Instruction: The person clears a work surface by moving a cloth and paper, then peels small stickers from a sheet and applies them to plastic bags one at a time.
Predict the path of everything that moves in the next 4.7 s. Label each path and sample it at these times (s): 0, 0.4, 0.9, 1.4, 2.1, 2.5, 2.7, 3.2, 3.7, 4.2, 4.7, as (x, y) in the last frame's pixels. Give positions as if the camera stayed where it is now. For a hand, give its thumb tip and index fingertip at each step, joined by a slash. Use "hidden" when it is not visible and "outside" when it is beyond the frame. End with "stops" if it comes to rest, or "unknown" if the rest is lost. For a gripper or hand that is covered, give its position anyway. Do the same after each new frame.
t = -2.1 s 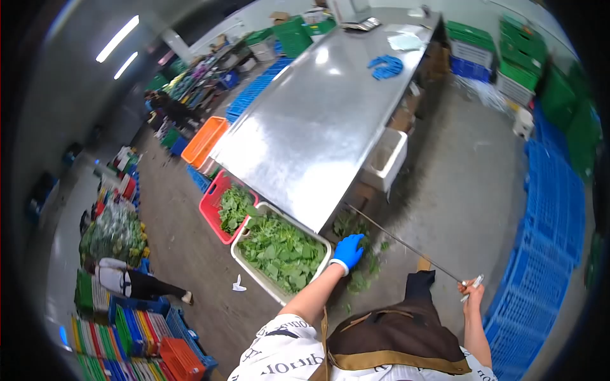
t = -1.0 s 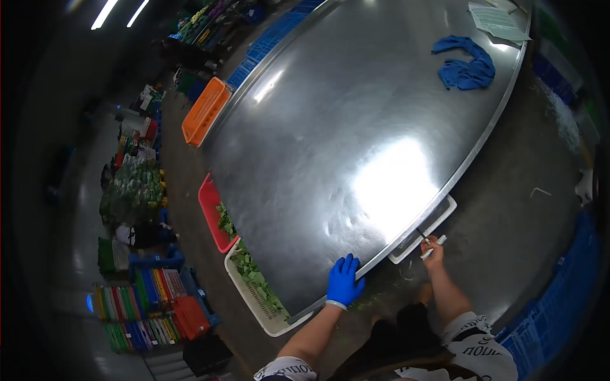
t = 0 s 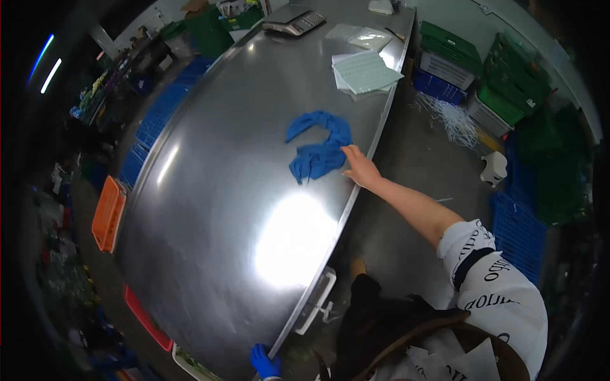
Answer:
blue cloth: (321, 148) (318, 157) (334, 141) (327, 131) stops
sheet of green stickers: (367, 72) (367, 72) (367, 72) (367, 72) (372, 51) (380, 36) (383, 32) (383, 25) (385, 24) (382, 21) (376, 16)
left hand: (279, 357)/(261, 346) (309, 293)/(294, 282) (364, 157)/(344, 146) (349, 89)/(342, 78) (360, 48)/(355, 45) (368, 33)/(361, 29) (372, 30)/(364, 25) (380, 25)/(376, 23) (378, 22)/(376, 21) (373, 18)/(371, 18) (374, 10)/(370, 11)
right hand: (346, 172)/(344, 153) (329, 170)/(333, 171) (382, 124)/(372, 120) (382, 56)/(382, 52) (370, 36)/(365, 33) (375, 25)/(369, 23) (376, 21)/(374, 21) (382, 13)/(380, 12) (384, 14)/(383, 13) (379, 9)/(381, 11) (378, 8)/(372, 8)

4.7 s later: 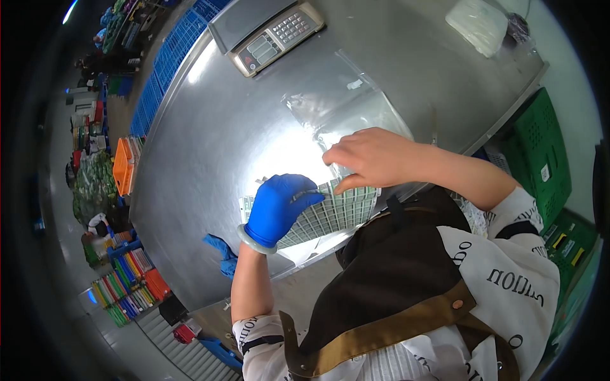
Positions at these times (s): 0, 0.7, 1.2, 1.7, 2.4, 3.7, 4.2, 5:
sheet of green stickers: (319, 211) (292, 228) (303, 213) (303, 213) (303, 213) (303, 213) (302, 214) (334, 183)
clear plastic bags: (362, 124) (362, 124) (362, 124) (362, 124) (363, 139) (364, 141) (364, 129) (364, 129)
left hand: (319, 198)/(312, 191) (292, 193)/(290, 187) (347, 169)/(345, 159) (294, 140)/(298, 136) (348, 169)/(345, 156) (345, 164)/(346, 160) (291, 171)/(294, 161) (305, 179)/(301, 175)
right hand: (343, 190)/(340, 162) (377, 130)/(378, 129) (375, 113)/(381, 111) (376, 111)/(379, 108) (370, 107)/(371, 98) (369, 105)/(367, 97) (381, 173)/(363, 158) (339, 163)/(342, 155)

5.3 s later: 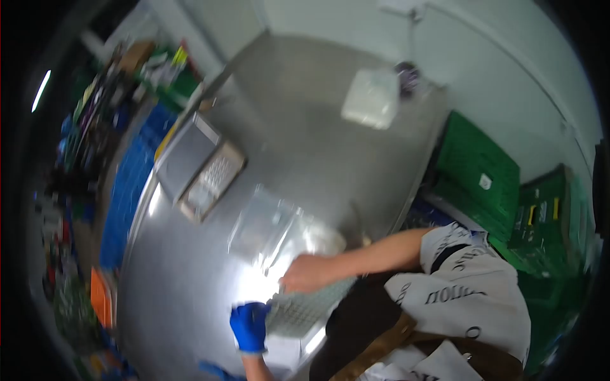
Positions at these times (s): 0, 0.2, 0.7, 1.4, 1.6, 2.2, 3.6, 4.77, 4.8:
sheet of green stickers: (305, 310) (318, 304) (303, 308) (281, 318) (276, 319) (276, 335) (258, 320) stops
clear plastic bags: (310, 243) (310, 243) (310, 243) (310, 243) (310, 243) (310, 243) (289, 258) stops
left hand: (266, 309)/(260, 308) (268, 310)/(263, 301) (252, 316)/(249, 313) (256, 318)/(250, 313) (253, 321)/(246, 315) (246, 308)/(238, 302) (291, 282)/(287, 278) (298, 285)/(293, 281) (298, 285)/(294, 280)
right hand: (289, 291)/(293, 283) (294, 287)/(301, 277) (319, 281)/(328, 272) (290, 300)/(280, 276) (276, 307)/(275, 294) (304, 235)/(306, 235) (296, 230)/(293, 224) (291, 234)/(290, 229) (291, 231)/(290, 226)

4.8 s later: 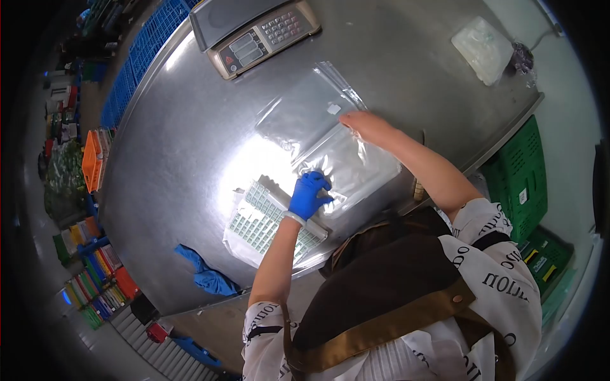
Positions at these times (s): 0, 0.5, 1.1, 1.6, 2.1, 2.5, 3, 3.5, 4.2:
sheet of green stickers: (272, 225) (272, 225) (286, 226) (292, 225) (267, 243) (271, 226) (271, 226) (271, 226) (278, 232)
knife with wooden handle: (420, 171) (420, 171) (420, 171) (420, 171) (420, 171) (420, 171) (420, 171) (420, 171) (423, 157)
left hand: (330, 194)/(327, 187) (250, 179)/(253, 164) (266, 193)/(263, 176) (267, 196)/(266, 186) (262, 189)/(256, 180) (328, 195)/(328, 186) (330, 196)/(327, 187) (324, 187)/(322, 185) (301, 227)/(304, 211)
right hand: (348, 129)/(350, 123) (332, 174)/(327, 158) (287, 194)/(289, 186) (270, 186)/(276, 181) (325, 171)/(328, 163) (357, 127)/(363, 118) (357, 129)/(355, 121) (353, 138)/(354, 126) (417, 183)/(415, 174)

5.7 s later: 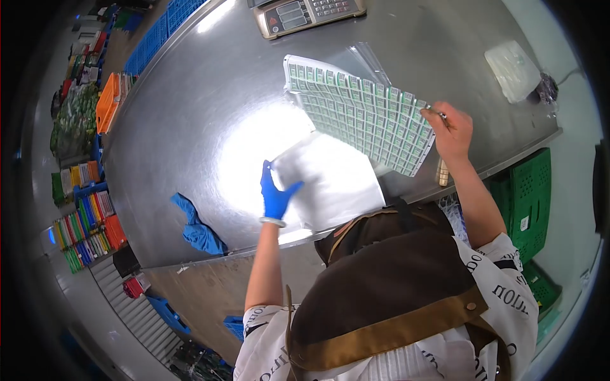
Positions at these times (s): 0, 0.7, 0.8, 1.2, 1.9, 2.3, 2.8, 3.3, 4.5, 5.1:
sheet of green stickers: (360, 114) (333, 151) (318, 166) (303, 199) (332, 201) (322, 201) (295, 198) (283, 171) stops
white backing paper: (326, 183) (285, 278) (318, 249) hidden hidden hidden hidden hidden hidden hidden
clear plastic bags: (368, 132) (368, 132) (368, 132) (368, 132) (368, 132) (368, 132) (368, 132) (368, 132) (380, 130) (384, 132)
left hand: (289, 179)/(273, 161) (291, 284)/(296, 282) (322, 256)/(325, 258) (306, 220)/(307, 217) (301, 194)/(298, 186) (307, 176)/(306, 168) (288, 157)/(288, 154) (350, 161)/(349, 151) (354, 156)/(354, 149) (351, 154)/(353, 148)
right hand: (423, 109)/(427, 114) (396, 133)/(402, 133) (381, 145)/(387, 143) (344, 186)/(349, 180) (359, 174)/(372, 167) (352, 167)/(351, 143) (354, 169)/(355, 157) (395, 123)/(403, 122) (397, 117)/(399, 108) (398, 114)/(400, 104)

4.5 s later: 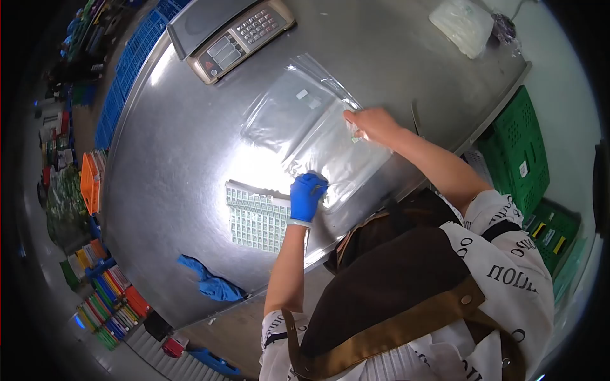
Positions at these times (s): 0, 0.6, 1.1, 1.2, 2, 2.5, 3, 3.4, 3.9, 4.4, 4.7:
sheet of green stickers: (263, 220) (263, 220) (263, 220) (263, 220) (281, 225) (305, 224) (302, 228) (299, 240) (278, 244) stops
left hand: (324, 186)/(322, 179) (321, 184)/(321, 177) (330, 190)/(328, 182) (324, 185)/(322, 179) (261, 212)/(258, 206) (251, 228)/(236, 207) (259, 225)/(246, 208) (261, 229)/(251, 216) (243, 208)/(239, 201) (327, 192)/(324, 185) (254, 177)/(260, 175)
right hand: (354, 130)/(354, 120) (355, 127)/(354, 115) (348, 129)/(344, 120) (351, 124)/(348, 115) (290, 216)/(289, 196) (313, 202)/(330, 198) (331, 210)/(340, 201) (299, 212)/(295, 197) (312, 201)/(314, 191) (357, 129)/(365, 124) (353, 132)/(358, 129)

